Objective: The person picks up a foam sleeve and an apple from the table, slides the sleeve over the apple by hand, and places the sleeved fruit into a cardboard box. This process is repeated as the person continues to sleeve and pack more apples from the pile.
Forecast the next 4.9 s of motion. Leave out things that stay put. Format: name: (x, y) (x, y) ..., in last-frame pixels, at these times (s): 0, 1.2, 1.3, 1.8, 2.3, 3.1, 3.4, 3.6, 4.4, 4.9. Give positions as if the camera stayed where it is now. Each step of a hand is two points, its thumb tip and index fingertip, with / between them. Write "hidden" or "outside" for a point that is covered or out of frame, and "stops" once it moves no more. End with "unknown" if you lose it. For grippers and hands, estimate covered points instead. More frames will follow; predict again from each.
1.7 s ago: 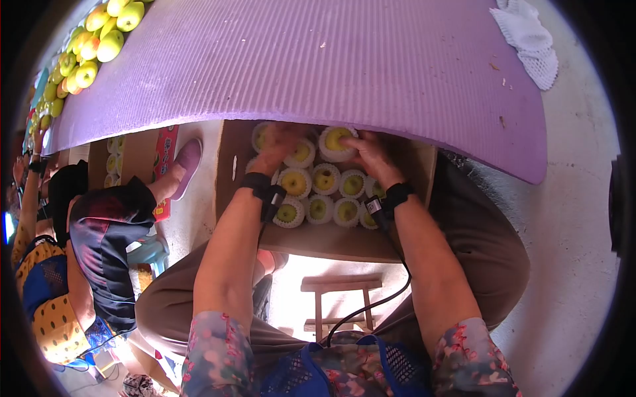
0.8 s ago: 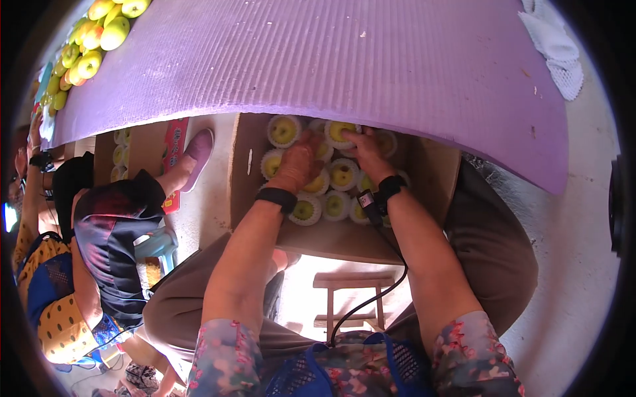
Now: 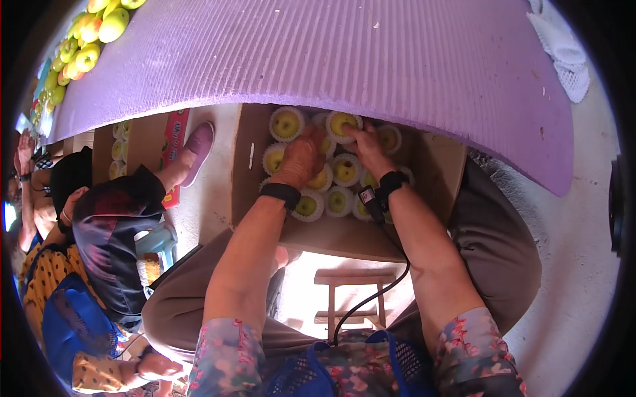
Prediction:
left hand: (319, 156)/(323, 135) (319, 154)/(324, 131) (320, 154)/(324, 131) (323, 153)/(325, 129) (319, 152)/(320, 128) (262, 186)/(363, 119) (74, 96)/(97, 60) (48, 125)/(60, 92) (43, 134)/(49, 108) (66, 90)/(81, 64)
right hand: (342, 126)/(347, 118) (347, 129)/(355, 113) (346, 129)/(358, 114) (351, 131)/(368, 114) (347, 145)/(362, 121) (335, 186)/(338, 169) (286, 226)/(282, 194) (235, 271)/(228, 224) (91, 69)/(91, 15) unknown

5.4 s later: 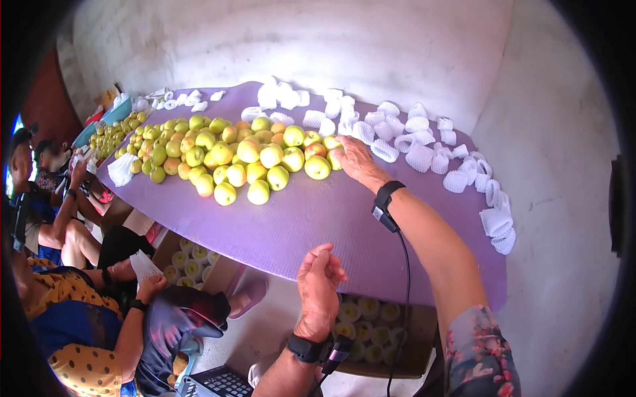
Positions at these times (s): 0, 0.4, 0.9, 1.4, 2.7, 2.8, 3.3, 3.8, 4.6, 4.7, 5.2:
red-blushed apple: (315, 151) (315, 151) (315, 151) (314, 150) (324, 184) (332, 188) (376, 224) stops
small green apple: (336, 159) (336, 161) (335, 163) (335, 165) (360, 168) (364, 170) (384, 180) (391, 184) (402, 191) stops
yellow-green apple: (333, 143) (328, 142) (328, 141) hidden (329, 162) (335, 164) (341, 172) (360, 183) (377, 187) stops
yellow-green apple: (292, 159) (292, 159) (292, 159) (292, 159) (292, 159) (292, 159) (292, 159) (292, 159) (292, 159) (292, 159) (289, 183)
pale yellow blushed apple: (271, 155) (271, 155) (271, 155) (271, 155) (271, 155) (271, 155) (271, 155) (271, 155) (269, 157) (271, 157) (306, 168)
left hand: (324, 250)/(331, 247) (318, 246)/(325, 242) (317, 246)/(322, 242) (326, 243)/(332, 239) (291, 225)/(283, 222) (292, 224)/(285, 221) (303, 226)/(296, 223) (304, 226)/(302, 223) (302, 228)/(306, 227) stops
right hand: (333, 151)/(335, 139) (317, 153)/(324, 137) (312, 149)/(323, 138) (309, 152)/(321, 140) (320, 191)/(326, 172) (333, 197)/(338, 176) (331, 186)/(338, 165) (359, 197)/(361, 175) (260, 177)/(260, 144) (267, 173)/(262, 148) (304, 179)/(296, 159)

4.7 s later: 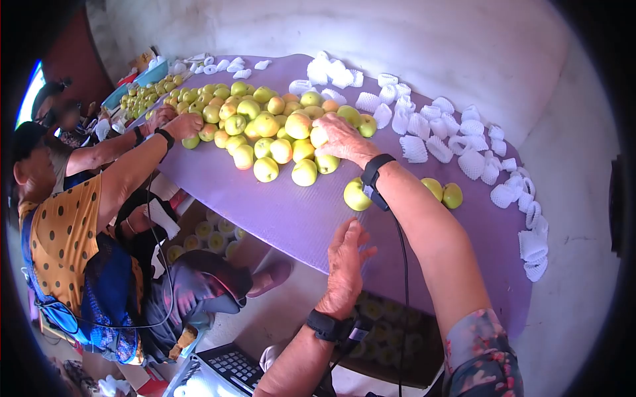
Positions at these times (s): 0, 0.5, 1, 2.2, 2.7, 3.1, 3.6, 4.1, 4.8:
yellow-green apple: (327, 162) (339, 168) (399, 216) stops
pale yellow blushed apple: (321, 136) (358, 154) (405, 185) stops
large yellow-green apple: (346, 143) (344, 144) (348, 146) hidden (384, 176) (391, 193) (435, 197) (450, 290) (448, 295)
left hand: (355, 223)/(356, 220) (351, 222)/(351, 219) (359, 224)/(358, 219) (362, 232)/(348, 223) (364, 235)/(345, 223) (379, 238)/(364, 225) (395, 246)/(395, 238) (436, 281)/(431, 264) (446, 296)/(436, 269)
right hand: (317, 153)/(314, 125) (358, 166)/(351, 143) (363, 156)/(365, 144) (364, 172)/(362, 156) (382, 193)/(376, 177) (388, 203)/(380, 183) (428, 205)/(429, 162) (434, 301)/(449, 259) (514, 262)/(527, 248)

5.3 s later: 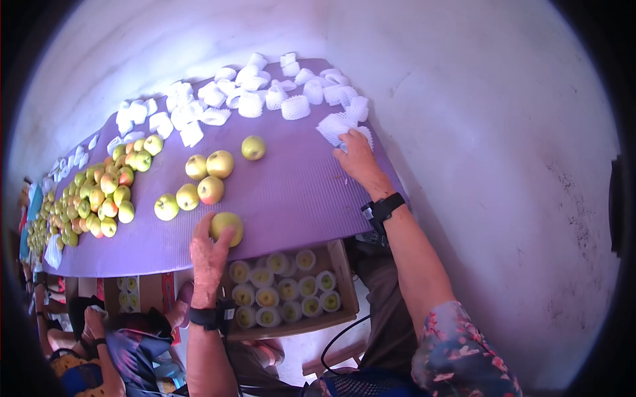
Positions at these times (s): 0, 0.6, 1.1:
white foam net sleeve: (336, 129) (276, 172) (262, 182)
white foam net sleeve: (348, 120) (285, 147) (273, 146)
right hand: (334, 153)/(339, 142) (290, 181)/(289, 174) (268, 181)/(267, 172)

